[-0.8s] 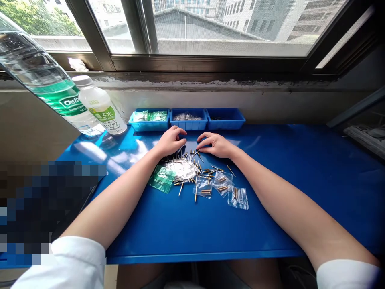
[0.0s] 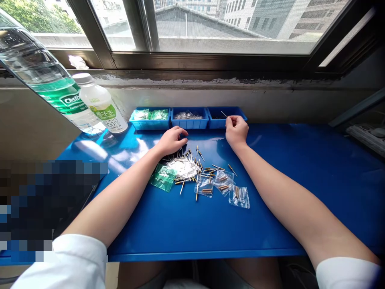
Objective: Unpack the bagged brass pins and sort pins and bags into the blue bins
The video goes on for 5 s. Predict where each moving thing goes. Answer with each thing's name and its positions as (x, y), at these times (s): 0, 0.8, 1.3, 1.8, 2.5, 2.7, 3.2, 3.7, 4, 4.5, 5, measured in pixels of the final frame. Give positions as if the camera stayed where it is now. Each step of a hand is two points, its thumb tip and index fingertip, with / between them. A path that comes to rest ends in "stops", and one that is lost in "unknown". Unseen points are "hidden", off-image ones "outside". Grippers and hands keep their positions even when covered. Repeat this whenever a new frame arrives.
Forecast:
brass pin: (197, 151) (197, 151) (197, 151) (197, 151) (200, 145) (201, 145) (204, 137) (208, 130) (224, 117) hidden hidden
right hand: (228, 118)/(227, 119) (227, 118)/(228, 122) (202, 144)/(201, 140) (199, 154)/(195, 150) (201, 147)/(198, 146) (202, 147)/(199, 147) (203, 140)/(201, 137) (205, 130)/(206, 127) (223, 117)/(227, 116) (230, 114)/(231, 118) (211, 130)/(211, 128)

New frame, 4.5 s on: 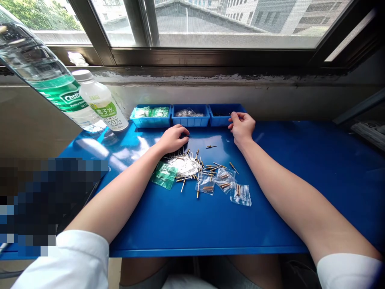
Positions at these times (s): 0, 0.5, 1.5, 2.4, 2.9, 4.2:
brass pin: hidden hidden hidden hidden (197, 152) (224, 115)
right hand: (232, 111)/(233, 115) (212, 127)/(213, 126) (195, 150)/(191, 144) (194, 155)/(189, 148) (197, 153)/(198, 153) (227, 115)/(228, 118)

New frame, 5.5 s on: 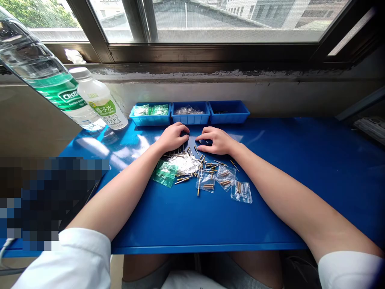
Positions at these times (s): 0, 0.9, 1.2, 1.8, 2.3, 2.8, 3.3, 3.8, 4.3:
brass pin: (196, 150) (194, 146) (198, 138) (204, 131) (215, 118) hidden hidden hidden hidden
right hand: (198, 148)/(195, 141) (195, 145)/(190, 144) (198, 141)/(194, 137) (204, 128)/(201, 127) (217, 114)/(218, 116) (228, 111)/(230, 113) (224, 112)/(226, 113) (200, 146)/(200, 138) (194, 151)/(194, 143)

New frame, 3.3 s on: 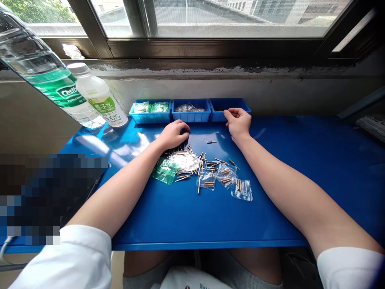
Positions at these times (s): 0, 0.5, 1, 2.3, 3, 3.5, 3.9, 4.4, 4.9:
brass pin: hidden hidden hidden (198, 143) (219, 117) (226, 110) (223, 111) hidden hidden
right hand: (225, 110)/(227, 111) (201, 144)/(200, 136) (194, 148)/(194, 141) (197, 143)/(197, 144) (218, 113)/(219, 115) (226, 109)/(229, 107) (227, 107)/(227, 116) (224, 106)/(225, 118) (198, 145)/(201, 137)

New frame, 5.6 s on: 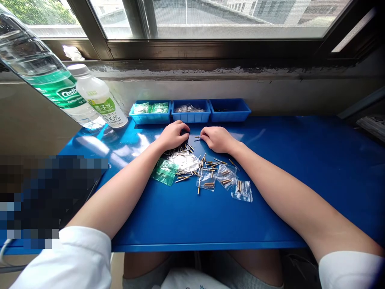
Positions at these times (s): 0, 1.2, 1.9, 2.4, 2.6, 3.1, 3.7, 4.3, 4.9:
brass pin: (212, 143) (212, 143) (209, 139) (206, 137) (206, 135) (208, 128) (211, 126) (210, 127) (221, 111)
brass pin: (198, 137) (219, 111) hidden hidden hidden hidden hidden hidden hidden
right hand: (202, 136)/(201, 138) (222, 114)/(219, 111) (201, 141)/(205, 137) (199, 138)/(208, 142) (198, 136)/(209, 142) (202, 126)/(209, 135) (207, 126)/(209, 128) (211, 129)/(210, 123) (225, 111)/(226, 110)

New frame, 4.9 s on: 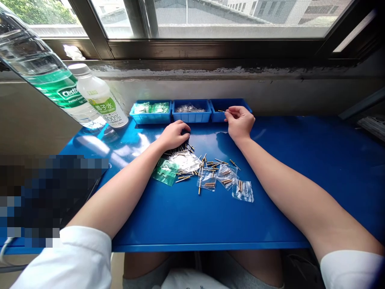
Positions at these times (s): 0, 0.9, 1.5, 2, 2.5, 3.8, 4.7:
brass pin: hidden hidden hidden (192, 147) (196, 146) (227, 109) hidden
right hand: (226, 111)/(227, 109) (202, 134)/(203, 132) (193, 156)/(190, 143) (195, 148)/(191, 147) (198, 149)/(198, 148) (229, 110)/(228, 114) (229, 108)/(229, 112)

